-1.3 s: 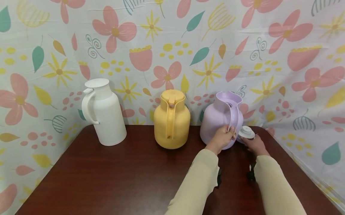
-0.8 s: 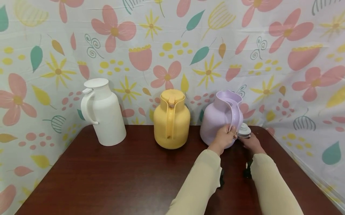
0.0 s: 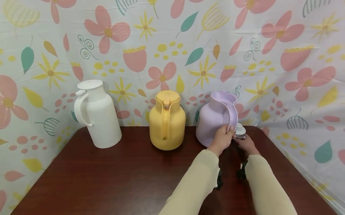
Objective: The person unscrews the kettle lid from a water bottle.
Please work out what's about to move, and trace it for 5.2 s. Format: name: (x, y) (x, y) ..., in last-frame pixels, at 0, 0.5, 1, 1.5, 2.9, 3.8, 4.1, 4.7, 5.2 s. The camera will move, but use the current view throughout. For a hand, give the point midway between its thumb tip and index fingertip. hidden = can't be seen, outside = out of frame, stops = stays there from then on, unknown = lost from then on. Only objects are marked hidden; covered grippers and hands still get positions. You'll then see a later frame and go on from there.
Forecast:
left hand: (240, 130) (239, 130) (231, 130) (219, 136) (150, 103) (158, 112) (158, 113) (158, 116) (157, 120)
right hand: (244, 136) (245, 136) (256, 133) (261, 104) (202, 98) (187, 109) (186, 112) (186, 114) (186, 117)

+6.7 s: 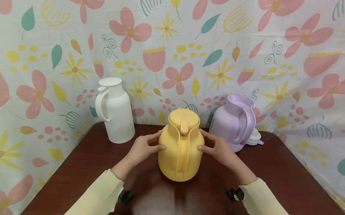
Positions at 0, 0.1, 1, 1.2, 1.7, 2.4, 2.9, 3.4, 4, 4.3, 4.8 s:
yellow thermos kettle: (181, 150) (180, 153) (180, 164) stops
yellow kettle lid: (184, 118) (184, 120) (183, 130) stops
left hand: (170, 138) (169, 141) (167, 152) (166, 152) (170, 149) (200, 159) (197, 169) stops
right hand: (204, 138) (204, 140) (203, 153) (203, 152) (203, 153) (204, 153) (204, 152) (207, 133) (190, 131) stops

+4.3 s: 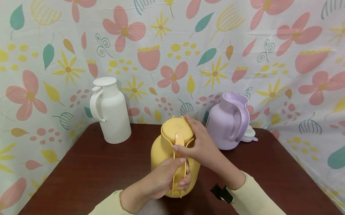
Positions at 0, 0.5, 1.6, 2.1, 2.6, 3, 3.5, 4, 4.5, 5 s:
right hand: (185, 130) (184, 131) (188, 128) (188, 128) (187, 128) (188, 127) (190, 118) (190, 129) (187, 129) (186, 129)

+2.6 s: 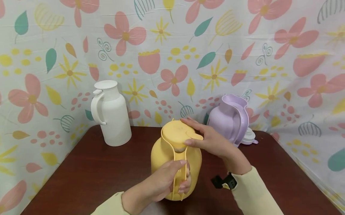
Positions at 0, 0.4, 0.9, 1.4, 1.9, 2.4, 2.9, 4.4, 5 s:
right hand: (187, 130) (188, 128) (190, 120) (190, 130) (187, 131) (187, 131) (192, 111) (185, 129) (186, 121)

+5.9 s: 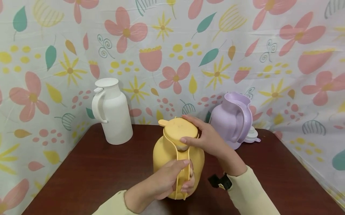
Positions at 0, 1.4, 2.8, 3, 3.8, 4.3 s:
right hand: (186, 127) (190, 113) (185, 127) (186, 127) (195, 131) (191, 131)

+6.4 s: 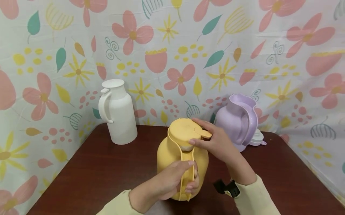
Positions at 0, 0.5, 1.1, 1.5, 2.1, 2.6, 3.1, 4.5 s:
right hand: (195, 129) (196, 129) (195, 128) (209, 125) (198, 133) (197, 129) (197, 126) (190, 128)

